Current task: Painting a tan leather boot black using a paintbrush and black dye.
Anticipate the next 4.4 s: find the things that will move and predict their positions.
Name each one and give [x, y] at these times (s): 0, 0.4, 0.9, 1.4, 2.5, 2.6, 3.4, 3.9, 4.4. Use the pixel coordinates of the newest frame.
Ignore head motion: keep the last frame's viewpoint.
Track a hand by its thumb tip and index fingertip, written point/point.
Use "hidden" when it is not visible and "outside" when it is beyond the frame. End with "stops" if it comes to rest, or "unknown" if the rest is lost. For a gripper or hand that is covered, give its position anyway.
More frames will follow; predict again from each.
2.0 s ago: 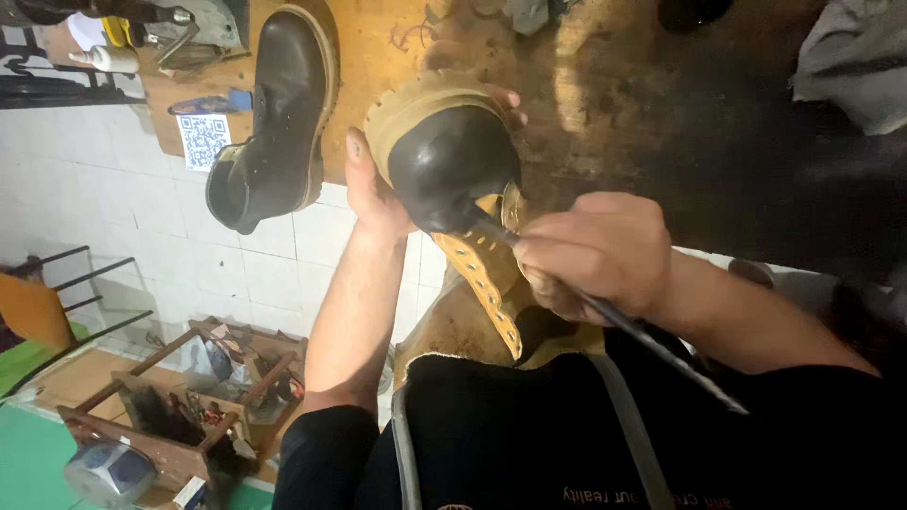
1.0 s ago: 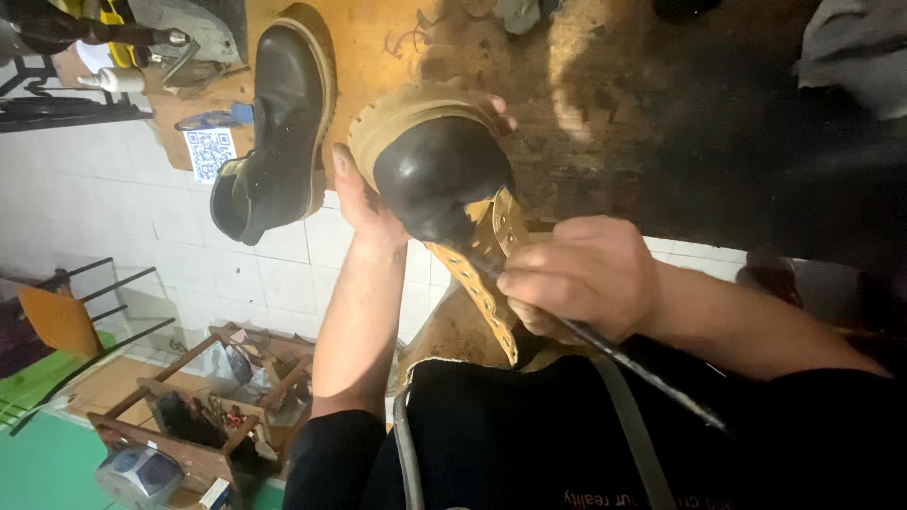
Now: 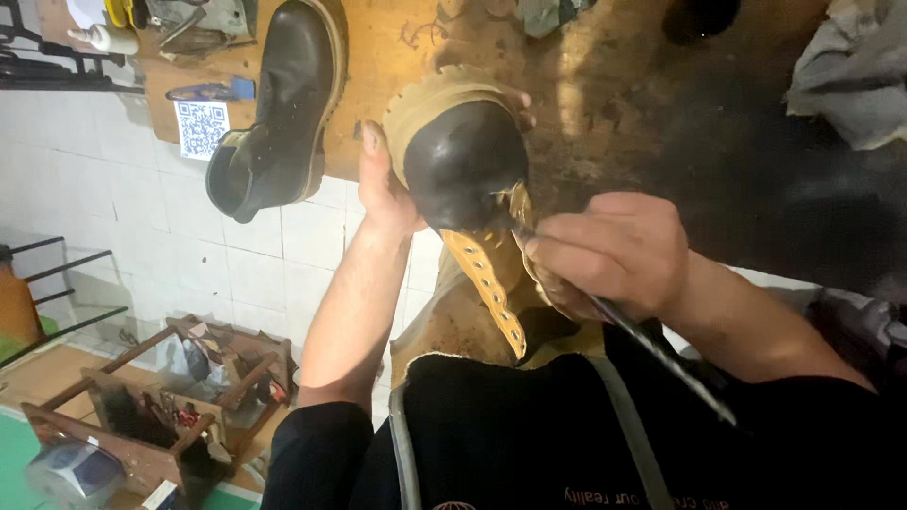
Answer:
tan boot with black toe: [473, 210] [475, 210] [479, 212] [467, 216] [419, 252] [418, 261] [402, 139] [445, 93] [482, 68]
long black paintbrush: [612, 315] [616, 317] [635, 309] [735, 301] [546, 228] [519, 257] outside [814, 2] outside
left hand: [377, 126]/[435, 79] [375, 124]/[442, 78] [382, 127]/[453, 75] [339, 145]/[472, 94] [285, 216]/[388, 169] [346, 192]/[408, 226] [295, 203]/[362, 166] [351, 165]/[399, 116] [385, 162]/[421, 117]
right hand: [540, 270]/[529, 254] [545, 271]/[530, 259] [553, 273]/[531, 253] [670, 288]/[642, 253] [485, 269]/[499, 259] [469, 313]/[480, 267] outside outside outside/[846, 7]

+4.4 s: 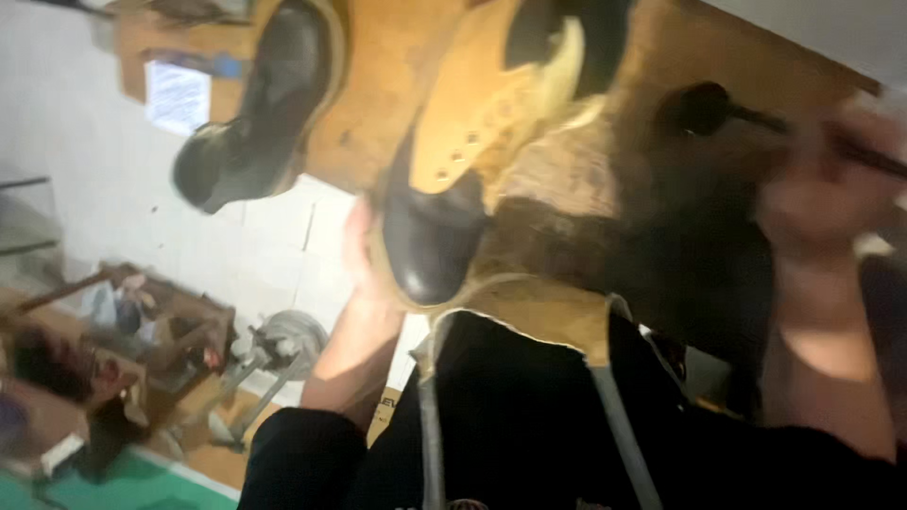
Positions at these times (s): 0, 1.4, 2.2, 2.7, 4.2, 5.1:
tan boot with black toe: [475, 127] [521, 167] [521, 168] [518, 169] [503, 155] [505, 155]
long black paintbrush: [815, 139] [658, 309] [661, 318] [642, 336] [647, 302] [657, 295]
left hand: [362, 198]/[407, 158] [398, 215]/[456, 215] [400, 219]/[454, 216] [402, 227]/[454, 216] [428, 242]/[431, 172] [418, 233]/[441, 179]
right hand: [811, 128]/[804, 143] [583, 268]/[573, 256] [581, 288]/[572, 274] [589, 301]/[582, 287] [585, 250]/[584, 260] [584, 235]/[585, 252]

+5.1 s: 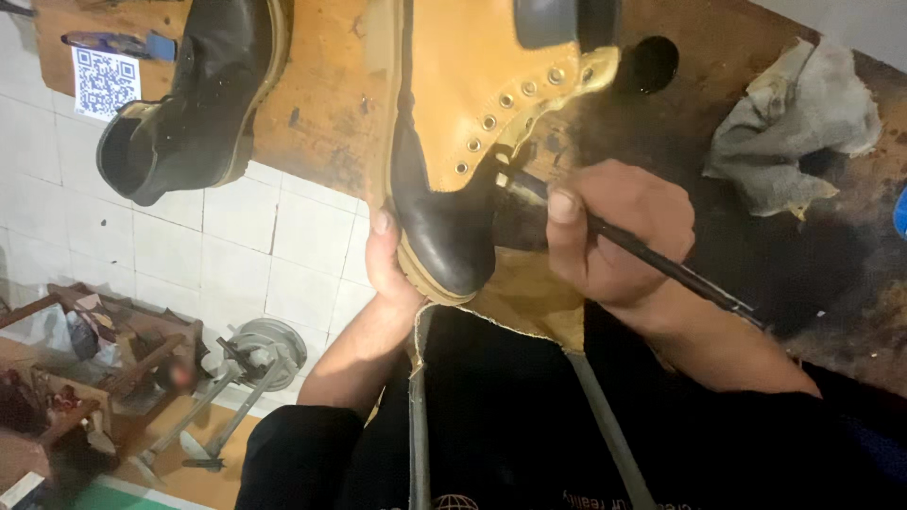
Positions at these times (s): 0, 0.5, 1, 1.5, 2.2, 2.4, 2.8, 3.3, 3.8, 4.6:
tan boot with black toe: [468, 120] [469, 126] [467, 124] [461, 125] [473, 132] [473, 134] [477, 127] [482, 129] [439, 130] [364, 134]
long black paintbrush: [631, 245] [640, 226] [642, 252] [641, 231] [632, 241] [624, 235] [631, 248] [637, 231] [773, 316] [485, 31]
left hand: [383, 209]/[403, 151] [398, 216]/[389, 145] [412, 214]/[395, 137] [380, 204]/[425, 147] [383, 209]/[429, 170] [387, 209]/[439, 166] [390, 213]/[435, 163] [389, 214]/[439, 174] [348, 218]/[401, 185] [345, 226]/[340, 165]
right hand: [553, 189]/[556, 210] [559, 179]/[558, 191] [548, 189]/[565, 224] [540, 183]/[556, 224] [553, 193]/[559, 199] [546, 178]/[558, 199] [553, 196]/[558, 197] [566, 201]/[553, 206] [710, 261]/[706, 232] [412, 56]/[433, 14]

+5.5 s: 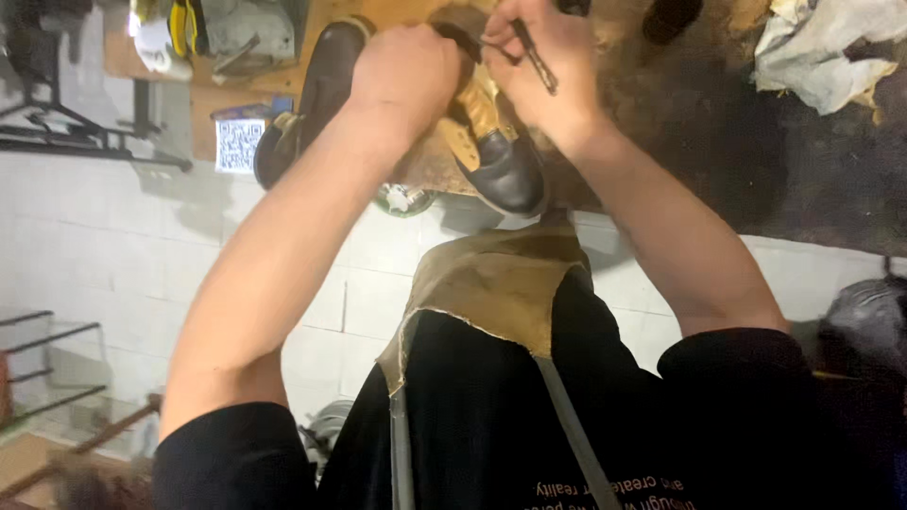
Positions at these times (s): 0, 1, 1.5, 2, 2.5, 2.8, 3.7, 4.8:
tan boot with black toe: [482, 139] [515, 106] [511, 110] [469, 132] [485, 134] [526, 81] [555, 65] [574, 80]
long black paintbrush: [529, 50] outside [754, 11] [751, 135] [862, 22] outside [762, 10] [691, 81]
left hand: [431, 62]/[431, 72] [497, 106]/[498, 128] [522, 128]/[528, 121] [453, 167]/[457, 161] [448, 175]/[466, 163] [489, 119]/[507, 99] [532, 107]/[544, 102] [550, 104]/[535, 118]
right hand: [490, 45]/[488, 38] [474, 37]/[481, 13] [752, 28]/outside [779, 187]/[767, 178] [845, 3]/[836, 17] outside outside/[741, 7] [630, 56]/[625, 91]

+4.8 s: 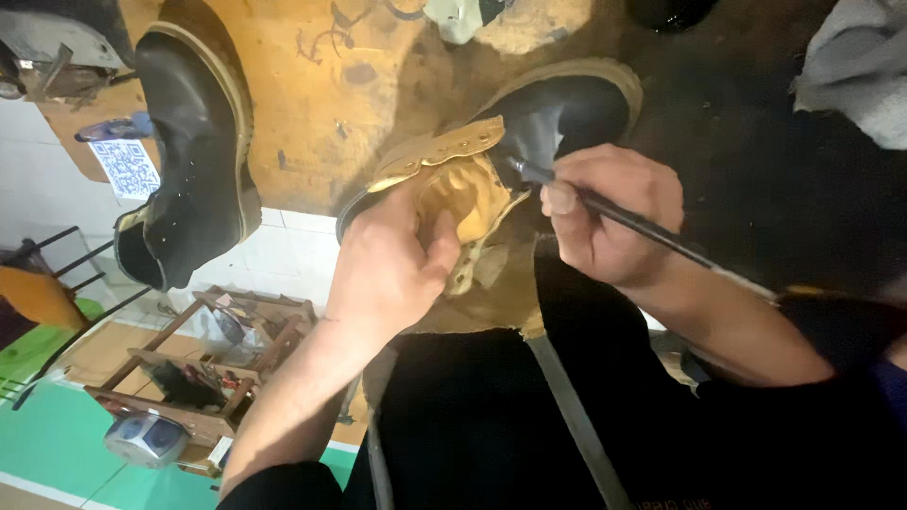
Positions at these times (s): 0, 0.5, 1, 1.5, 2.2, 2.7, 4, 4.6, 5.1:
long black paintbrush: [638, 227] [622, 247] [627, 232] [652, 253] [642, 223] [639, 255] [649, 215] [633, 222] [658, 231]
left hand: [449, 219]/[436, 223] [457, 216]/[443, 206] [457, 217]/[441, 213] [448, 219]/[442, 209] [441, 214]/[438, 208] [442, 211]/[431, 213] [444, 214]/[440, 195] [443, 213]/[439, 171] [442, 215]/[436, 171]
right hand: [551, 180]/[552, 207] [540, 183]/[548, 225] [546, 185]/[552, 224] [577, 219]/[574, 237] [563, 191]/[562, 230] [566, 202]/[562, 227] [553, 177]/[547, 208] [548, 173]/[551, 220] [572, 190]/[566, 227]

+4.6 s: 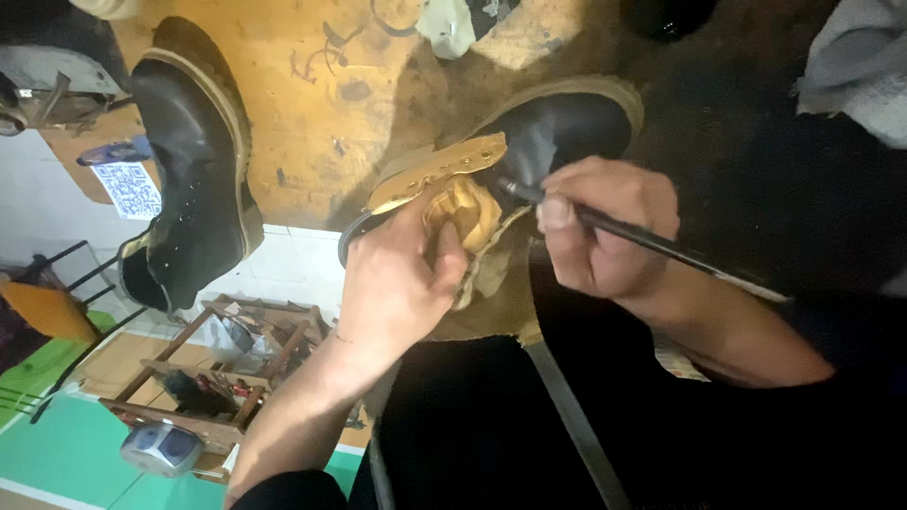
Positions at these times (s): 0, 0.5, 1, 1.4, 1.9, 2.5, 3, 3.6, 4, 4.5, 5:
tan boot with black toe: [489, 173] [490, 172] [491, 172] [480, 184] [480, 181] [484, 189] [491, 187] [498, 202] [499, 208] [529, 225] [533, 272]
long black paintbrush: [641, 238] [667, 245] [665, 241] [894, 136] outside [865, 92] [723, 246] [671, 263] [722, 288] [763, 262] [722, 253]
left hand: [445, 231]/[440, 188] [445, 233]/[437, 188] [445, 231]/[439, 184] [447, 233]/[457, 215] [450, 232]/[456, 216] [477, 235]/[462, 229] [446, 254]/[448, 222] [454, 267]/[430, 302] [452, 264]/[438, 240] [529, 277]/[504, 259] [578, 279]/[571, 272]
right hand: [551, 191]/[556, 236] [576, 206]/[571, 241] [584, 211]/[568, 237] [835, 100]/[831, 89] outside [822, 78]/[831, 65] [663, 238]/[655, 225] [610, 254]/[593, 252] [675, 280]/[661, 271] [772, 263]/[737, 243] [740, 262]/[725, 242]

